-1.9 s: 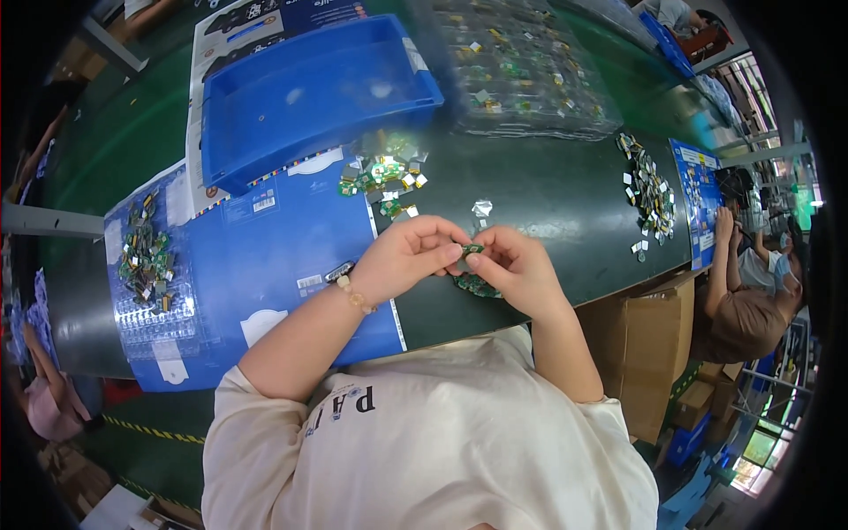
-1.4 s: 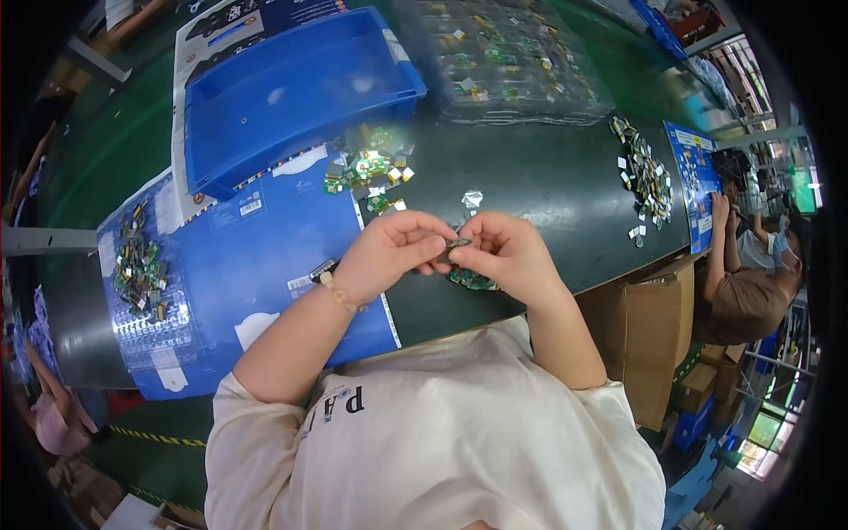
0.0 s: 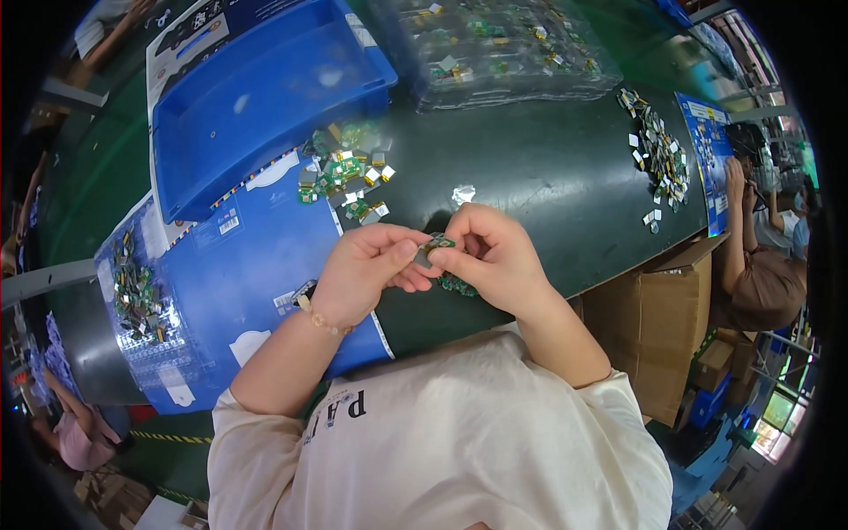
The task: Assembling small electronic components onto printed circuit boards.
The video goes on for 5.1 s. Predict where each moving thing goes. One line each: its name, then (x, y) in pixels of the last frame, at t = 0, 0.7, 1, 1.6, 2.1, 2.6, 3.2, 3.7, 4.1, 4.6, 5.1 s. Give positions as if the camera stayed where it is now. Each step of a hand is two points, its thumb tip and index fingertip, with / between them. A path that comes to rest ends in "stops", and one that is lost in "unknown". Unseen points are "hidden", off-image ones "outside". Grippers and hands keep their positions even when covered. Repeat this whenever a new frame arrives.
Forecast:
small green circuit board with display: (435, 248) (431, 250) (437, 248) (419, 225) (417, 231) (418, 238) (393, 220) (405, 228) (363, 195) hidden hidden
left hand: (407, 240)/(424, 243) (408, 243)/(422, 244) (416, 257)/(427, 251) (401, 242)/(417, 234) (415, 262)/(422, 238) (415, 266)/(421, 237) (395, 241)/(408, 216) (406, 244)/(418, 220) (366, 211)/(387, 192) (298, 197)/(353, 164) (355, 216)/(393, 202)
right hand: (435, 255)/(454, 253) (432, 255)/(458, 257) (438, 257)/(466, 257) (431, 243)/(441, 230) (439, 239)/(445, 229) (441, 240)/(446, 233) (426, 255)/(415, 215) (429, 252)/(440, 231) (486, 194)/(492, 189) (494, 192)/(503, 174) (514, 252)/(521, 239)

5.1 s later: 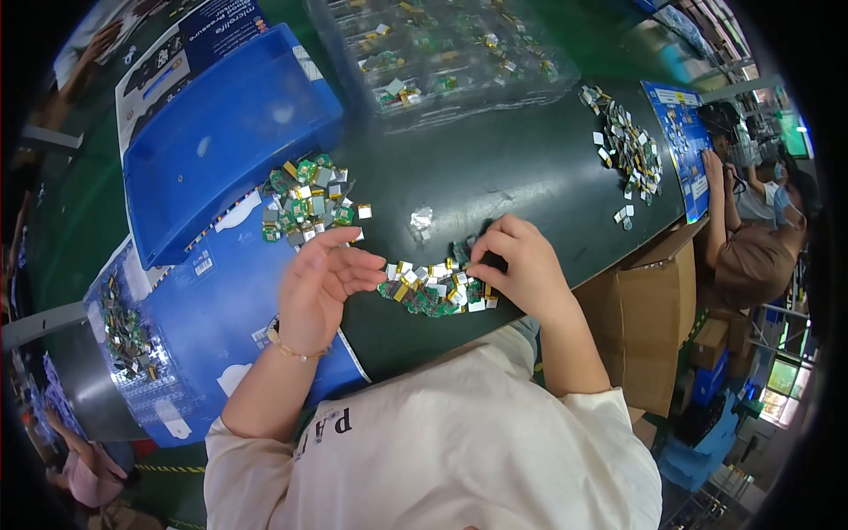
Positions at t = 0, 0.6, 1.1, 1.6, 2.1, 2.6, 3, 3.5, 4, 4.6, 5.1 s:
small green circuit board with display: (465, 254) (391, 277) (383, 266) (373, 260) (376, 258) (339, 239) (313, 241) (325, 234) (367, 254) (393, 292) (403, 304)
left hand: (314, 252)/(352, 233) (410, 325)/(431, 305) (375, 279)/(389, 275) (367, 273)/(367, 263) (376, 281)/(372, 275) (320, 247)/(328, 242) (302, 243)/(308, 236) (300, 242)/(316, 225) (352, 260)/(364, 243) (368, 299)/(380, 280) (385, 307)/(396, 286)
right hand: (480, 267)/(485, 255) (403, 286)/(408, 287) (397, 279)/(401, 274) (389, 286)/(382, 267) (389, 289)/(386, 272) (364, 248)/(366, 233) (326, 247)/(324, 234) (324, 153)/(317, 142) (390, 254)/(368, 231) (413, 300)/(391, 266) (417, 317)/(422, 306)

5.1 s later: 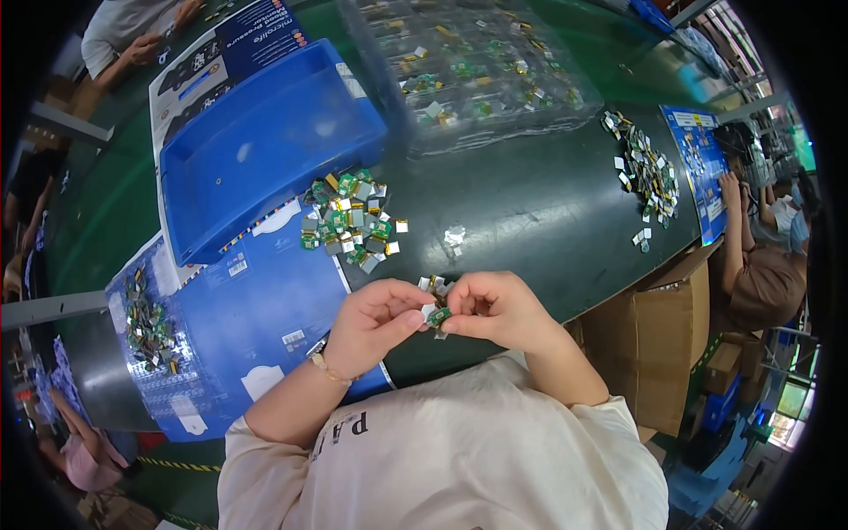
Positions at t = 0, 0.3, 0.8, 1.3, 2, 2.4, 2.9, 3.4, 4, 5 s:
small green circuit board with display: (435, 315) (449, 315) (448, 319) (440, 296) (440, 290) (430, 281) (423, 283) (419, 279) (414, 269) (405, 261)
left hand: (418, 317)/(429, 298) (429, 326)/(437, 286) (432, 323)/(444, 310) (414, 298)/(435, 292) (414, 289)/(434, 279) (405, 282)/(423, 271) (400, 281)/(415, 280) (405, 292)/(409, 291) (399, 280)/(414, 270) (385, 276)/(394, 263)
right hand: (447, 328)/(452, 318) (463, 322)/(471, 307) (458, 324)/(463, 312) (441, 308)/(450, 304) (440, 299)/(457, 300) (431, 291)/(450, 292) (427, 289)/(451, 287) (425, 296)/(420, 268) (432, 278)/(438, 269) (429, 286)/(420, 266)

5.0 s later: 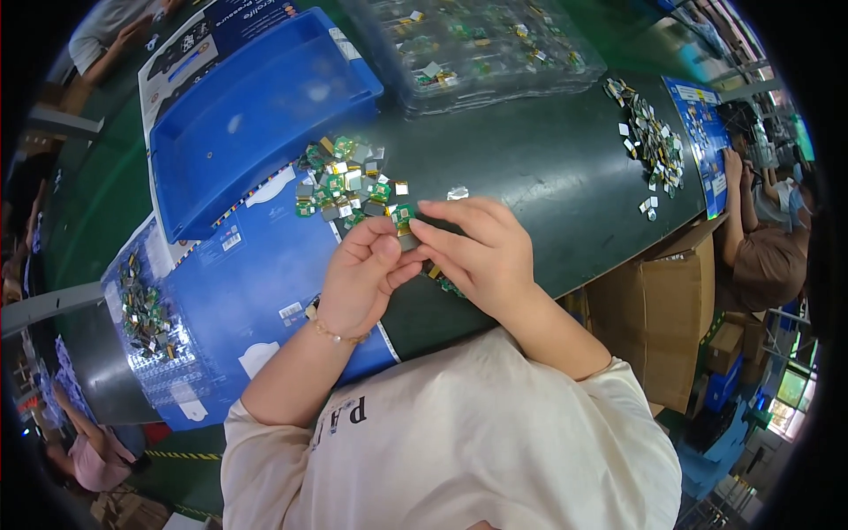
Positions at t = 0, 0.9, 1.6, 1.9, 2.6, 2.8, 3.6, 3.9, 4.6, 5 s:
small green circuit board with display: (405, 224) (369, 217) hidden hidden hidden hidden hidden hidden hidden hidden
small green circuit board with display: hidden hidden (519, 276) (523, 262) (427, 245) (420, 242) (415, 251) (419, 251) (375, 217) (405, 221)
left hand: (385, 241)/(394, 227) (362, 221)/(375, 217) (320, 216)/(310, 170) (352, 239)/(367, 192) (414, 262)/(436, 254) (410, 254)/(426, 245) (413, 267)/(425, 263) (409, 263)/(425, 256) (369, 231)/(392, 216) (408, 243)/(412, 222)
right hand: (432, 250)/(421, 227) (471, 203)/(471, 192) (528, 265)/(528, 245) (530, 271)/(537, 259) (440, 259)/(453, 258) (432, 258)/(441, 258) (426, 283)/(420, 258) (428, 272)/(423, 251) (395, 187)/(397, 176) (350, 133)/(346, 126)

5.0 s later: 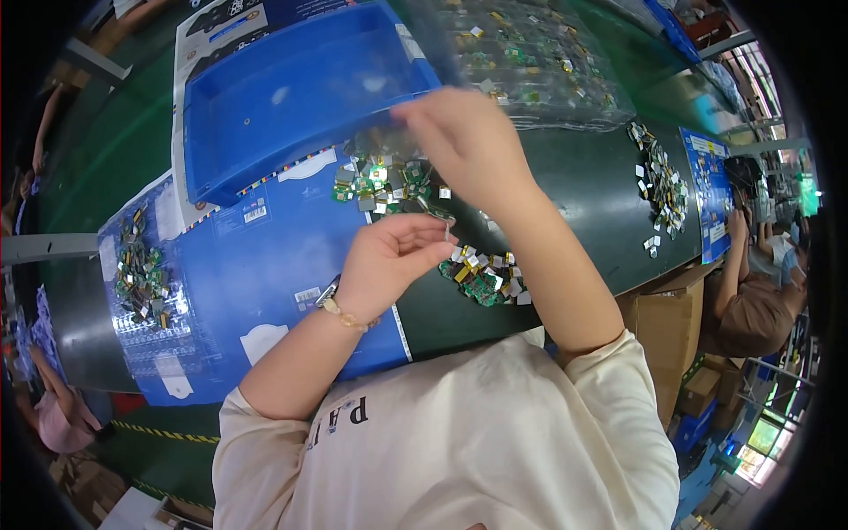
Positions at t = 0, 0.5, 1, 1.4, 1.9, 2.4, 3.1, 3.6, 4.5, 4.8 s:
small green circuit board with display: (441, 223) (452, 242) (460, 255) (464, 259) (462, 264) (456, 246) (452, 244) (451, 243) (444, 236) (434, 224)
left hand: (441, 245)/(446, 225) (436, 253)/(445, 236) (440, 255)/(452, 245) (443, 273)/(450, 258) (441, 269)/(450, 256) (425, 246)/(444, 242) (419, 239)/(443, 234) (419, 238)/(441, 233) (428, 253)/(436, 250) (417, 242)/(428, 230)
right hand: (411, 128)/(404, 121) (471, 245)/(474, 237) (467, 263)/(475, 261) (465, 269)/(474, 265) (466, 275)/(478, 261) (455, 255)/(477, 256) (451, 251)/(474, 254) (449, 252)/(473, 253) (447, 254)/(457, 214) (453, 245)/(463, 235)

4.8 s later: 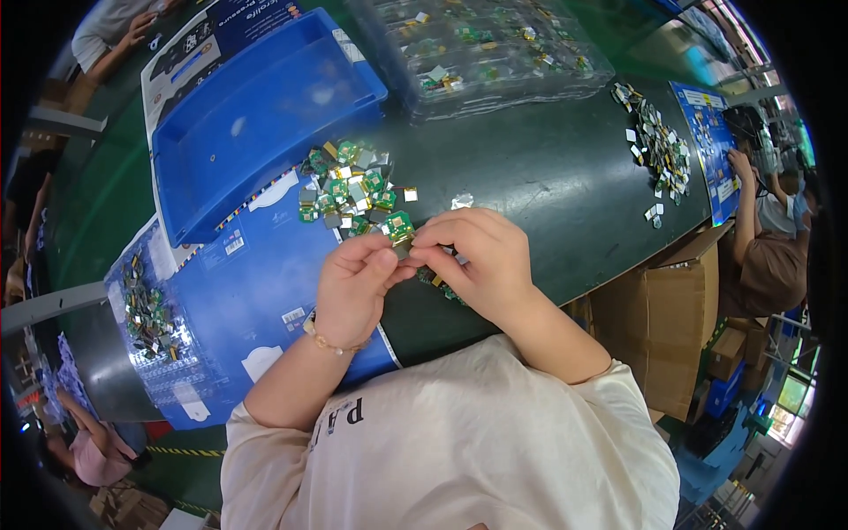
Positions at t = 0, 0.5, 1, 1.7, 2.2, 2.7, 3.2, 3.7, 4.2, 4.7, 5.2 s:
small green circuit board with display: (399, 232) (403, 241) (396, 232) (374, 224) hidden hidden hidden hidden hidden hidden hidden
small green circuit board with display: hidden hidden hidden hidden (473, 277) (449, 269) (434, 258) (398, 229) (397, 232) stops
left hand: (385, 253)/(396, 238) (397, 264)/(398, 249) (390, 248)/(399, 229) (364, 234)/(393, 226) (344, 229)/(401, 211) (427, 284)/(436, 273) (414, 265)/(422, 263) (377, 239)/(389, 230) (370, 240)/(395, 226) (364, 239)/(391, 228) (366, 241)/(389, 223)
right hand: (421, 251)/(428, 241) (425, 243)/(433, 236) (432, 249)/(438, 247) (469, 210)/(476, 193) (466, 284)/(470, 265) (469, 269)/(463, 260) (449, 252)/(444, 241) (425, 257)/(420, 231) (417, 257)/(418, 232) (412, 260)/(415, 233) (406, 256)/(412, 233)

